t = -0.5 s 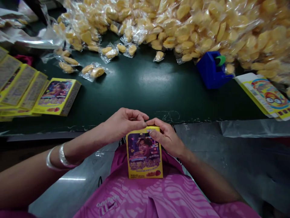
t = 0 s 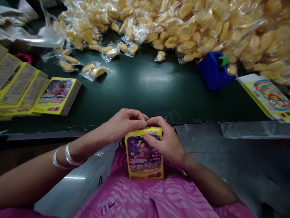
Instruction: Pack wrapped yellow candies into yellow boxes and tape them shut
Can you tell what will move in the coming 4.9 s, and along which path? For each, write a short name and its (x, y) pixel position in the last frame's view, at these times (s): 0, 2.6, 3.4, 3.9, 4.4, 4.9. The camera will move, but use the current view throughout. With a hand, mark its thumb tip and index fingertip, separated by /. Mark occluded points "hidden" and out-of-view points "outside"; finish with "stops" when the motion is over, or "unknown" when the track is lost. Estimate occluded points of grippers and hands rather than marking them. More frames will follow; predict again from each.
yellow printed candy box: (145, 154) hidden (48, 88) stops
yellow printed candy box: (269, 97) (255, 94) (159, 117) (160, 113) (146, 119) (151, 137)
left hand: (151, 125)/(145, 127) (173, 94)/(175, 89) (144, 103)/(144, 90) (142, 96)/(143, 97) (127, 90)/(125, 82) (138, 114)/(139, 111)
right hand: (144, 136)/(146, 126) (263, 107)/(251, 107) (158, 109)/(163, 111) (152, 97)/(147, 91) (151, 99)/(148, 97) (159, 119)/(158, 107)

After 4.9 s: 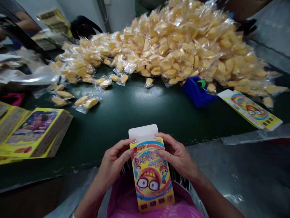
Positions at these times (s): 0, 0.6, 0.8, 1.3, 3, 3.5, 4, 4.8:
yellow printed candy box: (151, 172) (161, 195) (162, 202) (163, 201) hidden hidden (157, 179) (153, 192)
left hand: (134, 147)/(135, 141) (144, 158)/(143, 158) (148, 161)/(144, 166) (155, 154)/(151, 161) unknown
right hand: (157, 151)/(154, 136) (169, 158)/(170, 154) (172, 161)/(173, 164) (171, 157)/(173, 155) (211, 82)/(211, 91) (205, 95)/(204, 97) (187, 128)/(185, 119) (153, 179)/(147, 130)

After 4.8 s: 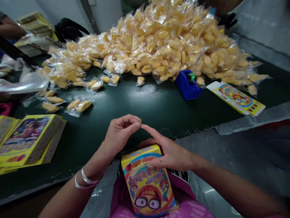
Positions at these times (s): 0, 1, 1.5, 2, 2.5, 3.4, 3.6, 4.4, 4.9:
yellow printed candy box: (147, 182) (146, 179) (138, 190) (143, 143) (151, 117) (154, 125) stops
clear packet of yellow candies: (79, 106) (79, 106) (79, 106) (79, 106) (96, 107) (124, 120) (133, 125) hidden hidden
wrapped yellow candy: (140, 81) (140, 81) (140, 81) (140, 81) (140, 81) (140, 81) (140, 81) (135, 80) (131, 80)
left hand: (141, 123)/(139, 127) (144, 142)/(139, 148) (137, 155)/(135, 146) (116, 131)/(117, 116) (99, 109)/(102, 106) (136, 130)/(141, 133) (128, 122)/(131, 119) (136, 80)/(135, 79) (135, 80)/(127, 72)
right hand: (146, 171)/(140, 126) (141, 154)/(142, 147) (134, 173)/(129, 151) (149, 115)/(149, 113) (166, 124)/(152, 106) (162, 141)/(155, 115) (162, 139)/(155, 115) (162, 140)/(156, 116) (162, 137)/(156, 115)

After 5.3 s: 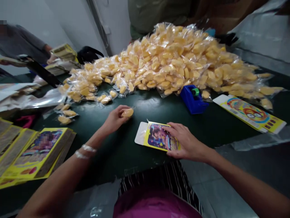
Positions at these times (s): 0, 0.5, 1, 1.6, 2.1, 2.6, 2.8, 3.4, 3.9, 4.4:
yellow printed candy box: (161, 137) (161, 138) (161, 139) (160, 138) (161, 140) (157, 160) (158, 178) (164, 209) (155, 217) outside
wrapped yellow candy: (128, 113) (140, 133) (141, 141) hidden hidden hidden hidden hidden hidden hidden
left hand: (131, 119)/(132, 110) (132, 139)/(145, 133) (145, 140)/(151, 138) (145, 120)/(149, 126) (156, 138)/(159, 135) (135, 135)/(132, 127) (139, 162)/(134, 145) (144, 172)/(145, 172) (138, 177)/(140, 178) (145, 180)/(144, 182)
right hand: (169, 153)/(163, 129) (169, 152)/(162, 130) (169, 152)/(162, 130) (168, 152)/(163, 130) (166, 155)/(162, 130) (161, 150)/(162, 126) (164, 166)/(163, 141) (173, 171)/(173, 173) (168, 186)/(165, 182) (161, 181)/(164, 183)

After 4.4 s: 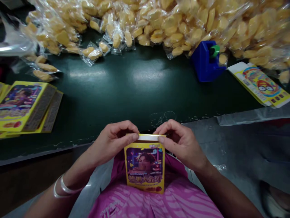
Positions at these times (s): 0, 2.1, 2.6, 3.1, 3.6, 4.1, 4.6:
blue tape dispenser: (208, 61) (218, 49) (210, 58) stops
right hand: (156, 138)/(159, 139) (232, 50)/(226, 64) (212, 66)/(209, 70) (195, 88)/(192, 88) (144, 154)/(135, 122) (147, 140)/(142, 125) (140, 142)/(140, 136)

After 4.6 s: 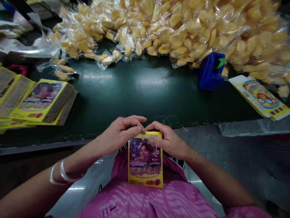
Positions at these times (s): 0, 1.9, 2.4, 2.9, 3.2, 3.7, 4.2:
yellow printed candy box: (145, 160) hidden hidden hidden (30, 89) stops
yellow printed candy box: (259, 97) (259, 97) (257, 87) (184, 101) (155, 108) (159, 123) (164, 104)
right hand: (146, 138)/(144, 134) (156, 88)/(154, 80) (247, 94)/(251, 94) (205, 116)/(196, 112) (158, 116)/(161, 102) (158, 115)/(160, 118) (158, 96)/(150, 97)

